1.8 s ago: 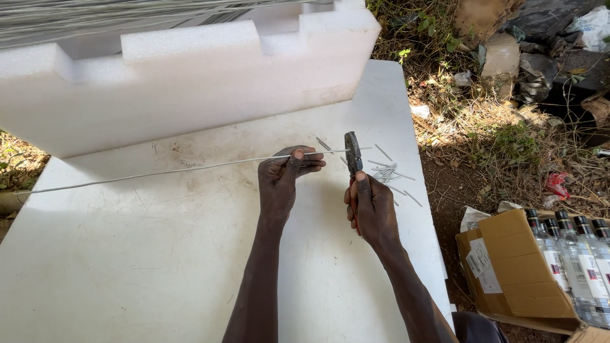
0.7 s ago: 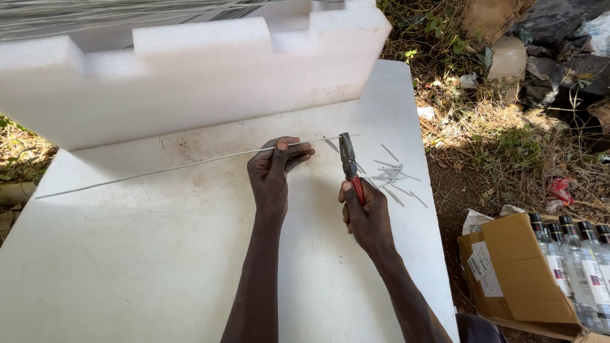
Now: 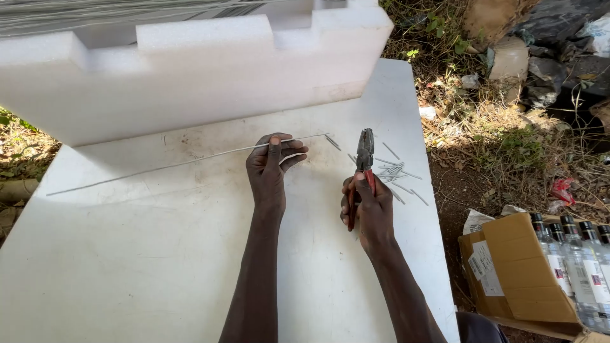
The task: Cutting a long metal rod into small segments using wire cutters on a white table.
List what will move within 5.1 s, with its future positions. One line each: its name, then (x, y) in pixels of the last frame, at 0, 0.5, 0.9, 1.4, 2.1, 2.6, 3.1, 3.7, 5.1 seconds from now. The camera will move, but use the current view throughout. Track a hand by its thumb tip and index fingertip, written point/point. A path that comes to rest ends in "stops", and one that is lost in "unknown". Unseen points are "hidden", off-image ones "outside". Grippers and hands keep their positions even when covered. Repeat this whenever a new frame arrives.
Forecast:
long thin metal rod: (187, 162) (200, 156) (182, 170) (188, 170) (192, 169) (192, 169) (170, 171) (200, 167) (187, 161)
red-handled cutting pliers: (363, 173) (345, 177) (336, 180) (333, 166) (337, 166) (340, 167) (336, 171) (333, 174) (332, 175)
left hand: (275, 137)/(290, 138) (279, 139)/(276, 142) (283, 138)/(286, 141) (298, 140)/(304, 144) (303, 141)/(308, 145) (305, 142)/(309, 146) (285, 138)/(291, 141) (282, 140)/(289, 141) (281, 138)/(283, 141)
right hand: (358, 175)/(349, 188) (345, 181)/(328, 187) (329, 196)/(320, 196) (325, 173)/(314, 178) (327, 165)/(324, 190) (328, 170)/(328, 197) (326, 179)/(322, 191) (325, 177)/(323, 202) (325, 186)/(316, 189)

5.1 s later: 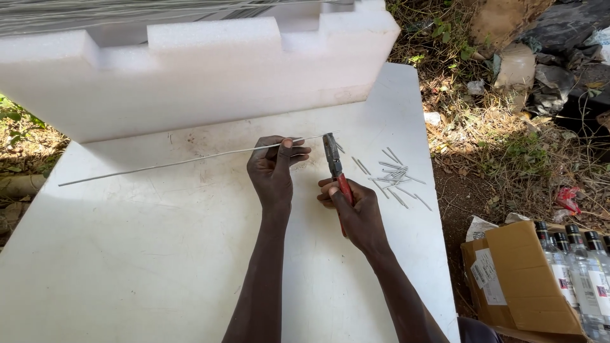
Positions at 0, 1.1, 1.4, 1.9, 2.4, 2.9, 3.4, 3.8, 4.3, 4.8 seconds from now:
long thin metal rod: (194, 159) (225, 160) (224, 156) (227, 157) (231, 163) (212, 169) (212, 159) (231, 156) (224, 152) (232, 154)
red-handled cutting pliers: (337, 176) (349, 172) (350, 172) (351, 172) (353, 171) (348, 172) (343, 176) (352, 173) (347, 176) (373, 168)
left hand: (287, 138)/(289, 142) (317, 146)/(319, 149) (315, 145)/(318, 149) (316, 146)/(318, 150) (320, 147)/(321, 151) (310, 143)/(315, 146) (295, 140)/(301, 143) (273, 139)/(298, 142) (271, 139)/(287, 142) (272, 139)/(280, 142)
right hand: (330, 188)/(321, 190) (346, 173)/(330, 182) (346, 175)/(333, 189) (343, 176)/(335, 190) (358, 171)/(348, 198) (338, 179)/(328, 187) (337, 181)/(326, 191) (346, 180)/(348, 199) (356, 173)/(346, 193) (369, 170)/(358, 184)

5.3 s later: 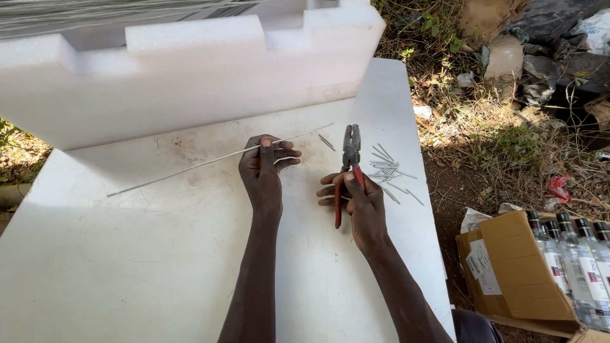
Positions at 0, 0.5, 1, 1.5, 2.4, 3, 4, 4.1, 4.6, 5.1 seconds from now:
long thin metal rod: (221, 158) (233, 161) (241, 156) (243, 160) (238, 155) (230, 157) (222, 154) (221, 152) (221, 159) (240, 161)
red-handled cutting pliers: (349, 170) (339, 171) (347, 170) (348, 170) (346, 173) (345, 177) (364, 174) (362, 174) (336, 181) (334, 179)
left hand: (264, 138)/(279, 143) (283, 141)/(296, 143) (296, 143)/(308, 148) (300, 145)/(313, 149) (293, 144)/(309, 147) (279, 140)/(295, 142) (278, 140)/(291, 142) (282, 141)/(292, 142) (283, 140)/(280, 144) (306, 145)/(302, 149)
right hand: (349, 174)/(333, 183) (332, 181)/(321, 185) (340, 177)/(329, 182) (350, 171)/(345, 172) (338, 176)/(336, 175) (337, 180)/(327, 196) (363, 171)/(350, 184) (359, 173)/(343, 182) (326, 189)/(318, 200) (324, 186)/(313, 195)

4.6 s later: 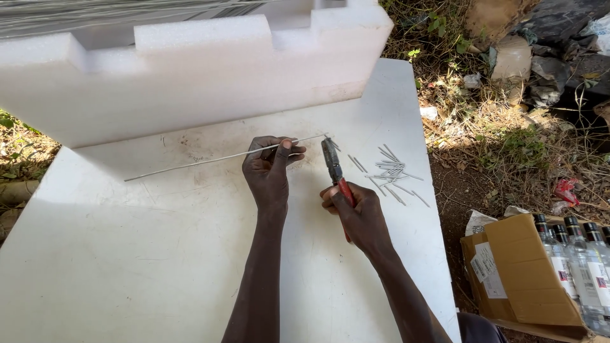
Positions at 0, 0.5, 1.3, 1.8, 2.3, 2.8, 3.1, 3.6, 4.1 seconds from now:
long thin metal rod: (225, 158) (244, 160) (257, 164) (263, 170) (243, 170) (272, 144) (275, 141) (267, 144) (278, 136)
red-handled cutting pliers: (339, 181) (338, 179) (345, 175) (348, 173) (341, 177) (361, 172) (357, 174) (378, 175) (352, 173)
left hand: (287, 139)/(284, 143) (310, 145)/(305, 149) (323, 150)/(318, 152) (328, 153)/(323, 154) (305, 145)/(303, 148) (246, 140)/(275, 139) (255, 139)/(266, 142) (244, 140)/(265, 143) (263, 138)/(278, 133)
right hand: (330, 189)/(321, 200) (328, 186)/(317, 195) (341, 178)/(329, 193) (348, 174)/(339, 198) (332, 184)/(326, 197) (353, 176)/(349, 200) (367, 168)/(358, 193) (374, 172)/(360, 181) (346, 178)/(333, 185)

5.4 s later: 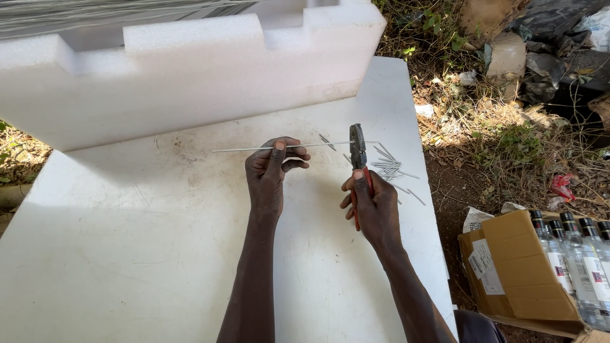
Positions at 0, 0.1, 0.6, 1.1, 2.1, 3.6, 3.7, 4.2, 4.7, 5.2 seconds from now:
long thin metal rod: (295, 146) (296, 147) (295, 146) (296, 147) (275, 141) (283, 143) stops
red-handled cutting pliers: (360, 170) (360, 170) (361, 169) (360, 169) (352, 171) (346, 174) stops
left hand: (280, 140)/(299, 142) (280, 141)/(299, 144) (280, 142)/(300, 144) (284, 143)/(303, 144) (254, 141)/(273, 138) (279, 140)/(298, 139) (282, 141)/(302, 139) (285, 142)/(304, 139) (275, 139)/(303, 144) (273, 140)/(301, 145)
right hand: (358, 175)/(344, 193) (359, 172)/(348, 196) (368, 168)/(352, 196) (353, 174)/(342, 186) (344, 179)/(346, 198) (339, 183)/(329, 189) (340, 182)/(330, 188) (339, 182)/(336, 203) (340, 181)/(338, 207) (336, 182)/(342, 201)

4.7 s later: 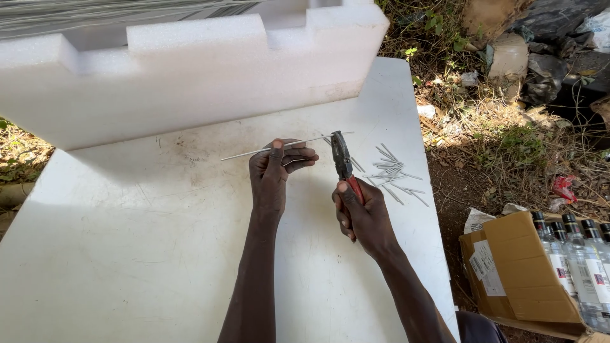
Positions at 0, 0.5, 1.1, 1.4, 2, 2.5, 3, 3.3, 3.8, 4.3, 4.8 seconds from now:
long thin metal rod: (288, 145) (288, 144) (299, 145) (283, 145) (281, 147) (283, 148) (288, 149) (289, 149) (292, 149) (293, 149) (274, 148)
red-handled cutting pliers: (347, 177) (346, 175) (355, 172) (344, 178) (365, 174) (345, 178) (342, 179) (343, 180) (340, 181) (340, 180) (330, 180)
left hand: (276, 139)/(305, 144) (275, 140)/(302, 145) (288, 142)/(311, 148) (278, 141)/(306, 143) (288, 142)/(302, 141) (289, 143)/(304, 139) (294, 143)/(309, 140) (291, 142)/(311, 141) (293, 142)/(312, 141) (293, 142)/(315, 143) (284, 143)/(306, 145)
right hand: (342, 181)/(340, 207) (338, 182)/(344, 201) (347, 179)/(355, 193) (354, 176)/(351, 202) (365, 172)/(345, 181) (334, 188)/(329, 197) (330, 188)/(329, 206) (332, 187)/(335, 206) (327, 189)/(328, 207) (333, 190)/(335, 209) (323, 185)/(329, 207)

